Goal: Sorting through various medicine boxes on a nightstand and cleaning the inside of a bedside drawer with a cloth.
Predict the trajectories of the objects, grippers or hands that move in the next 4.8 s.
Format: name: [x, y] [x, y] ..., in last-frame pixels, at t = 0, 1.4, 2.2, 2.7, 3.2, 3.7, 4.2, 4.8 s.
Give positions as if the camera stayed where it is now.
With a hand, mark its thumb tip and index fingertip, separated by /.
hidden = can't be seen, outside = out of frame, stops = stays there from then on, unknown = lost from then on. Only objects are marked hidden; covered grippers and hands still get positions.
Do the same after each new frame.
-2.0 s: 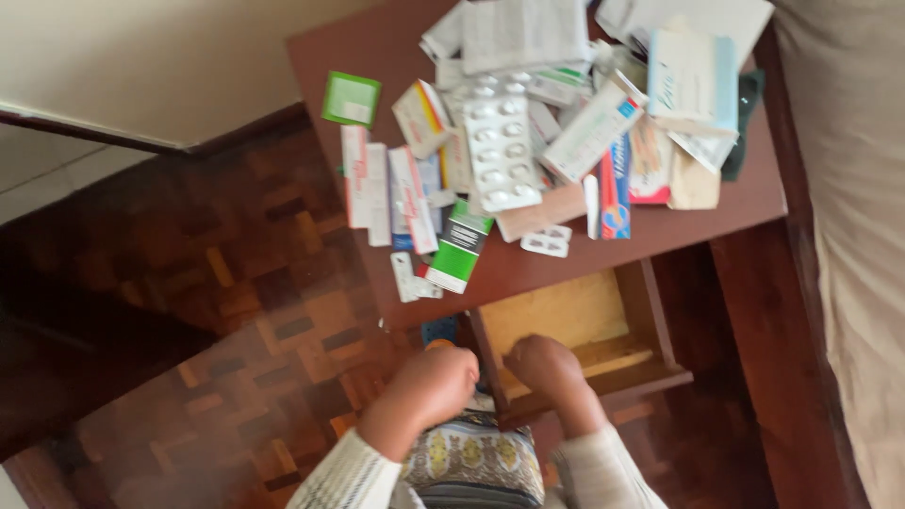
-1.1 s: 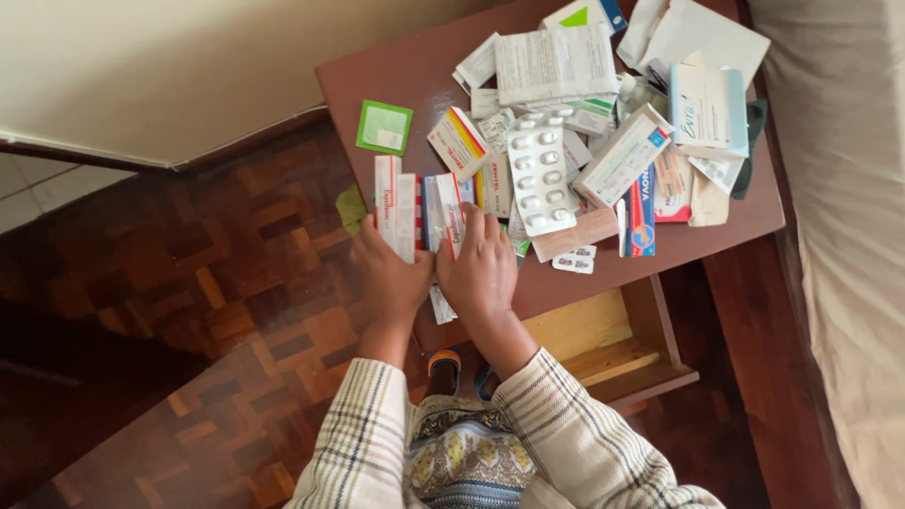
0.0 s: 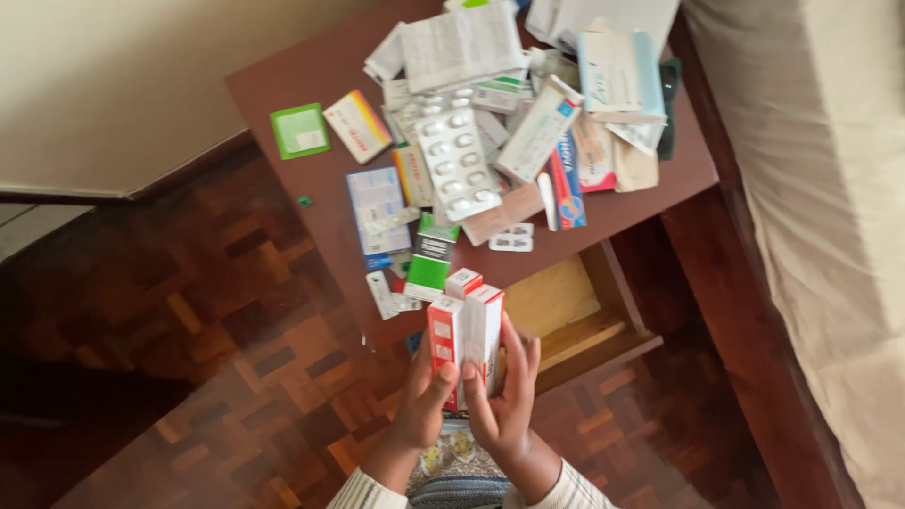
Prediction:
bunch of red and white medicine boxes: [464, 334] [472, 344] [469, 340] [496, 363] outside outside outside hidden
blue Burnova box: [567, 181] [551, 196] [558, 242] [552, 287] [528, 369] outside hidden hidden
left hand: [450, 368]/[458, 309] [493, 358]/[488, 326] [495, 351]/[484, 312] [531, 395]/[523, 321] outside unknown
right hand: [469, 366]/[504, 318] [548, 249]/[573, 229] [571, 301]/[579, 277] [564, 368]/[578, 327] outside/[568, 493] outside unknown

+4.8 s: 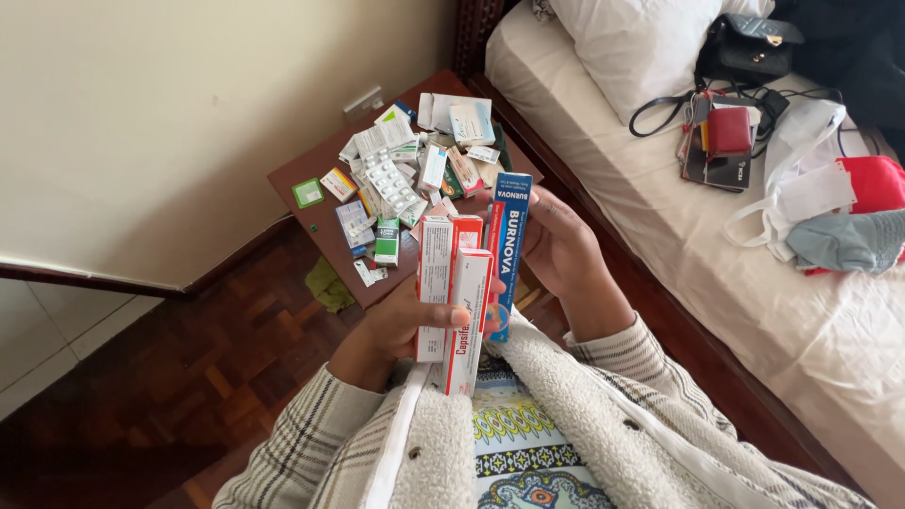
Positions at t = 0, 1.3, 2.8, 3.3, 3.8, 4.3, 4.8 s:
blue Burnova box: [506, 256] [512, 261] [495, 271] [495, 271] [498, 273] [494, 275] [491, 275]
left hand: [464, 317]/[495, 286] [460, 305]/[488, 268] [456, 304]/[481, 271] [454, 304]/[481, 269] [457, 309]/[488, 283] [456, 308]/[484, 277] [453, 304]/[479, 271]
right hand: [535, 189]/[498, 187] [544, 177]/[519, 186] [512, 203]/[494, 200] [510, 198]/[496, 207] [517, 194]/[498, 205] [501, 214]/[484, 205] [497, 212]/[480, 205]

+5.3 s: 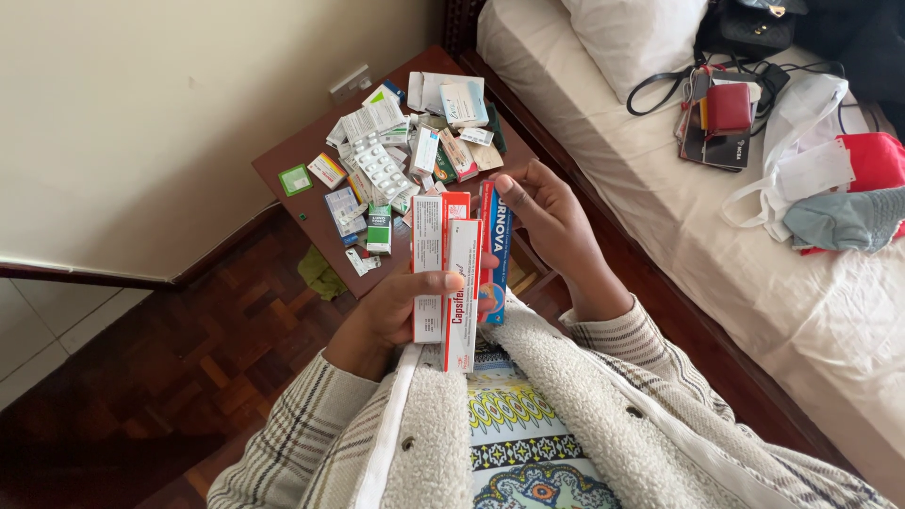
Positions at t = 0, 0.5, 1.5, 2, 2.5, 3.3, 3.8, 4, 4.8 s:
bunch of red and white medicine boxes: [445, 276] [427, 262] [435, 252] [456, 277] [472, 295] [440, 306] [427, 320] [428, 322] [438, 318]
blue Burnova box: [493, 252] [475, 230] [490, 250] [501, 279] [509, 301] [466, 312] [453, 322] [463, 307] [468, 314]
left hand: [455, 280]/[479, 245] [434, 262]/[459, 243] [437, 244]/[451, 231] [462, 273]/[472, 261] [484, 300]/[482, 291] [444, 313]/[441, 311] [435, 327]/[427, 320] [435, 329]/[426, 320] [427, 330]/[422, 313]
right hand: [507, 180]/[497, 190] [479, 226]/[469, 221] [470, 275]/[488, 230] [489, 290]/[499, 261] [495, 309]/[503, 291] [457, 313]/[457, 307] [443, 326]/[448, 320] [458, 316]/[472, 301] [445, 325]/[451, 313]

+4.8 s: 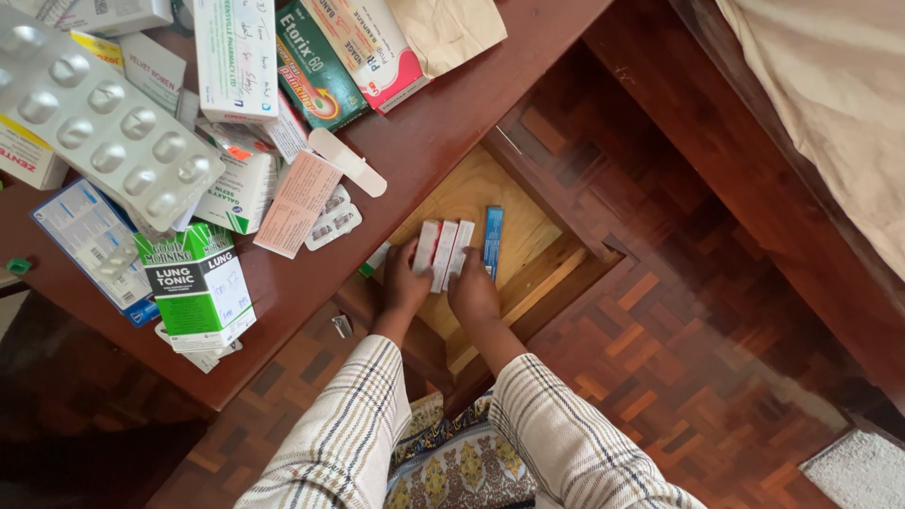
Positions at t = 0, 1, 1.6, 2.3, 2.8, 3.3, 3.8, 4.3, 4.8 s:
bunch of red and white medicine boxes: [444, 253] [430, 257] [413, 222] [418, 222] [447, 185] [437, 176] [436, 174] stops
blue Burnova box: [492, 240] [492, 240] [492, 240] [492, 240] [492, 240] [492, 240] [492, 240] [479, 229] [452, 187]
left hand: [430, 269]/[417, 239] [446, 290]/[400, 278] [419, 254]/[414, 241] [414, 247]/[410, 239] [414, 208]/[406, 192] [400, 197]/[387, 193] [402, 199]/[393, 181] [407, 218]/[387, 203] [396, 251]/[366, 223]
right hand: [452, 275]/[466, 248] [446, 261]/[456, 210] [437, 248]/[430, 211] [439, 254]/[443, 227] [440, 230]/[458, 203] [433, 220]/[467, 182] [437, 235]/[463, 190] [466, 255]/[490, 235] [448, 200]/[472, 167]

